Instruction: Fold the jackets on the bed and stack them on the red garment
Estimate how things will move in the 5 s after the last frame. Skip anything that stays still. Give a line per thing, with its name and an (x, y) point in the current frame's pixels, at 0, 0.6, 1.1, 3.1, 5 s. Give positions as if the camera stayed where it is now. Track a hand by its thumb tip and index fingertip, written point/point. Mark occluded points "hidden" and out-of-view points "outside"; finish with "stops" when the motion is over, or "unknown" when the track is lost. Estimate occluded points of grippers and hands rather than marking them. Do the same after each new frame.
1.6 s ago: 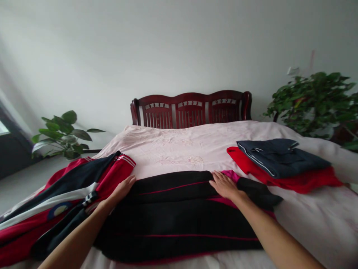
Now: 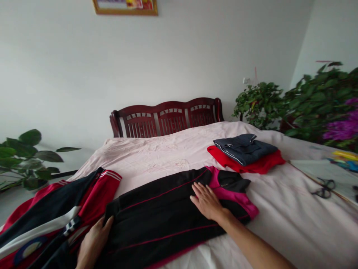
black and magenta jacket: (171, 215) (172, 214) (172, 215) (204, 203) (167, 217)
left hand: (112, 216)/(111, 220) (111, 216)/(111, 219) (111, 216)/(111, 219) (196, 199)/(195, 183) unknown
right hand: (192, 198)/(190, 186) (178, 183)/(178, 173) (200, 175)/(201, 168) (188, 177)/(188, 183) (151, 216)/(152, 198)

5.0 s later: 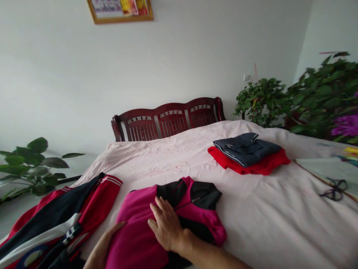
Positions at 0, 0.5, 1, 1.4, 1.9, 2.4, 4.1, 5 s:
black and magenta jacket: (165, 223) (181, 218) (203, 210) (204, 211) (204, 211) (204, 214) (244, 116) (243, 133)
right hand: (148, 223)/(149, 204) (188, 176)/(171, 184) (207, 175)/(203, 171) (178, 191)/(172, 184) (196, 177)/(197, 169) (211, 195)/(212, 185) (260, 115)/(255, 113) unknown

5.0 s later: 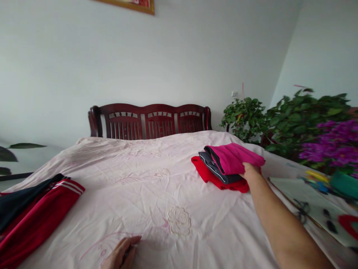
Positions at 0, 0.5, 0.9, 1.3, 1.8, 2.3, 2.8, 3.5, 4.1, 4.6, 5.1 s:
black and magenta jacket: (230, 151) (229, 168) stops
red, white and navy track jacket: (36, 209) (36, 209) (36, 209) (36, 209) outside (26, 239) (131, 234) (135, 220) (134, 180) (137, 209) (139, 234)

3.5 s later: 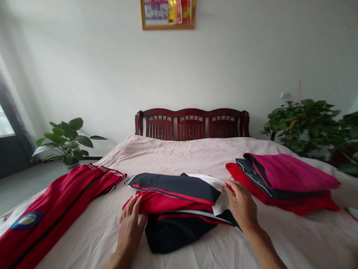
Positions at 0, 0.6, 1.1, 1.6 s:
red, white and navy track jacket: (179, 205) (180, 172) (179, 200) (178, 221)
left hand: (141, 212)/(141, 197) (132, 167)/(130, 163) unknown
right hand: (225, 186)/(222, 181) (226, 144)/(222, 142) (214, 223)/(205, 223) unknown

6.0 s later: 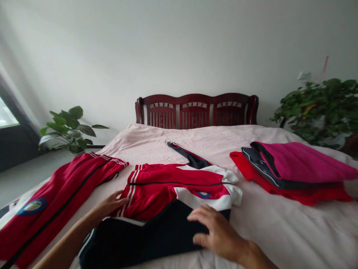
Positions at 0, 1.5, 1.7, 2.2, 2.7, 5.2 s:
red, white and navy track jacket: (176, 194) (172, 206) (176, 199) (178, 202) stops
right hand: (196, 232)/(191, 216) (216, 174)/(218, 174) (220, 165)/(221, 166) (206, 173)/(206, 165) (211, 185)/(210, 177) unknown

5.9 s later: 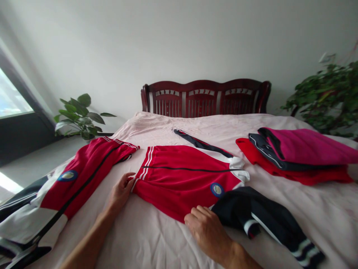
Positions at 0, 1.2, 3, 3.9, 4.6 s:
left hand: (136, 178)/(135, 174) (127, 193)/(129, 195) (177, 168)/(175, 161) (165, 183)/(166, 173) (165, 182)/(166, 173)
right hand: (191, 219)/(189, 226) (186, 230)/(186, 223) (211, 160)/(209, 154) (278, 220)/(267, 205) (271, 193)/(262, 192)

